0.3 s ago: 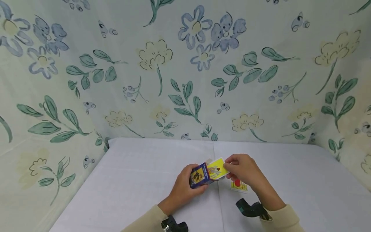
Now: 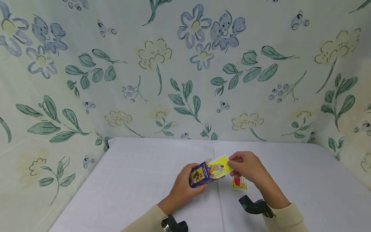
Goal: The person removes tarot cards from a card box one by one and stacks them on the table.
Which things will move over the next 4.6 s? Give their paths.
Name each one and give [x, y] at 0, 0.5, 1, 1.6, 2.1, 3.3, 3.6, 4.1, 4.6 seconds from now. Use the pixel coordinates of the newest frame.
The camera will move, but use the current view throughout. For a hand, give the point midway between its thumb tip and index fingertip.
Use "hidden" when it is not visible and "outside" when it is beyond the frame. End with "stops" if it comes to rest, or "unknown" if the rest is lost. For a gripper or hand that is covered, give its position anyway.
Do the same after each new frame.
yellow tarot card with gray-clad figure: [219, 168] [222, 166] [225, 164] [229, 161] [233, 160] [241, 159] stops
right hand: [231, 163] [236, 161] [241, 157] [246, 155] [251, 153] stops

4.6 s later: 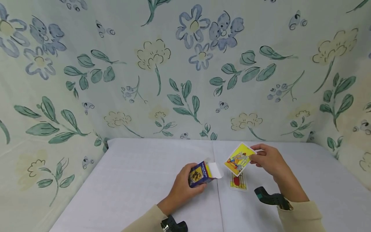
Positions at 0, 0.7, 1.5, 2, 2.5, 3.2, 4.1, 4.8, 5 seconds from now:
yellow tarot card with gray-clad figure: [240, 159] [239, 164] [241, 168] [238, 173] [239, 175] [238, 177] [238, 177] [237, 177] [236, 180]
right hand: [253, 154] [255, 156] [252, 159] [246, 163] [247, 166] stops

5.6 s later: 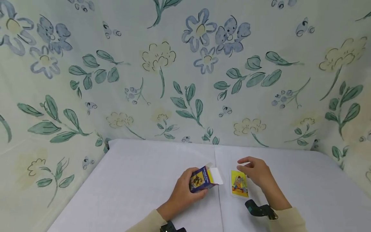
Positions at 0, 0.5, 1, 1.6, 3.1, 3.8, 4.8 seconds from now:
right hand: [243, 167] [236, 162] [222, 165] [218, 173] [217, 173] [222, 170] [229, 166]

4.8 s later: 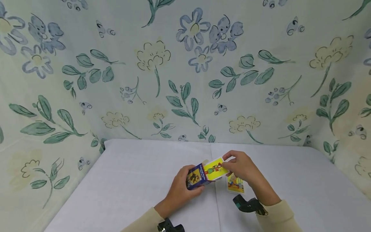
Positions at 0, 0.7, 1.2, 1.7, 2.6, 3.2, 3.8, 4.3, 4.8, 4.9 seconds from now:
yellow tarot card with red-and-green figure: [216, 169] [220, 167] [224, 164] [228, 161] [229, 154] [232, 150] [236, 155] [236, 161] [236, 168] [236, 168]
right hand: [225, 163] [233, 159] [238, 156] [242, 153] [245, 149] [244, 152] [248, 149] [245, 154] [247, 159] [247, 159]

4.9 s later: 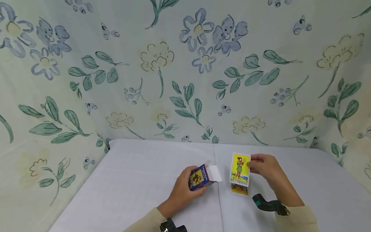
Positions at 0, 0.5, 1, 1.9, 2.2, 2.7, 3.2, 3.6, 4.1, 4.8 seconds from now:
yellow tarot card with red-and-green figure: [240, 169] [239, 170] [240, 172] [241, 181] stops
right hand: [251, 161] [251, 161] [252, 165] [251, 175] [252, 177] [251, 179] [252, 178] [252, 176] [252, 174] [253, 172]

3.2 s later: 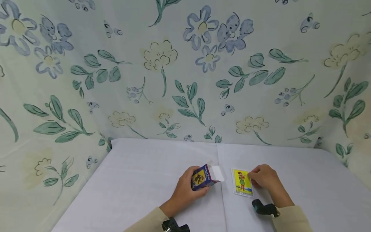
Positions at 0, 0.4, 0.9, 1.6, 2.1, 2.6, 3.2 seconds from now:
blue tarot card box: [202, 178] [203, 177] [203, 177] [203, 177] [201, 175] [196, 169] [191, 168]
left hand: [208, 178] [209, 177] [209, 177] [207, 178] [206, 177] [199, 170] [193, 169]
right hand: [256, 178] [256, 176] [255, 175] [257, 173] [257, 170] stops

